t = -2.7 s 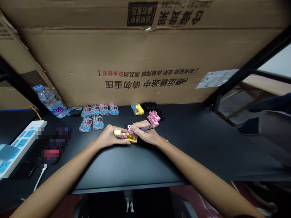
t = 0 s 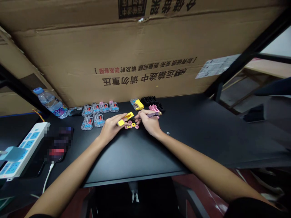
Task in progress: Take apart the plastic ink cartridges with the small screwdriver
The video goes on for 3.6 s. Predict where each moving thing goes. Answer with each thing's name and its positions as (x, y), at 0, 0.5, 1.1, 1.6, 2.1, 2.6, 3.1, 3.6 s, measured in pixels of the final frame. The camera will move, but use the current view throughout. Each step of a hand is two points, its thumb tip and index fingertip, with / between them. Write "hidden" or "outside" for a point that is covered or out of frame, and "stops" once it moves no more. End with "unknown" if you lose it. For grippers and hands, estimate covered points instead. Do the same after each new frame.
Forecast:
small purple screwdriver: (149, 115) (136, 124) (139, 120) (142, 119) (150, 110) (145, 109) (134, 108) (133, 106)
clear ink cartridge with yellow cap: (123, 122) (118, 120) (120, 117) (119, 115) (116, 118) (114, 122) hidden hidden
yellow plastic cartridge housing: (129, 116) (128, 123) (130, 125) (133, 122) (147, 114) (146, 115) (149, 118) (149, 118)
left hand: (127, 123)/(127, 115) (126, 125)/(121, 117) (125, 122)/(125, 118) (122, 119)/(121, 115) (120, 122)/(119, 109) (119, 123)/(120, 120) (112, 120)/(113, 118) (116, 120)/(118, 114)
right hand: (137, 111)/(136, 118) (128, 123)/(127, 123) (129, 120)/(129, 119) (135, 117)/(138, 121) (150, 112)/(149, 110) (144, 109)/(142, 105) (130, 110)/(134, 101) (131, 110)/(132, 102)

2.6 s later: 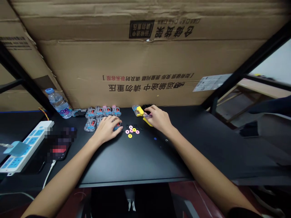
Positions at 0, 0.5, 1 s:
small purple screwdriver: (147, 116) (136, 113) (136, 112)
left hand: (122, 127)/(122, 124) (115, 123)/(116, 122) (119, 123)/(122, 118)
right hand: (146, 115)/(144, 111) (132, 115)/(137, 107) (134, 115)/(135, 108)

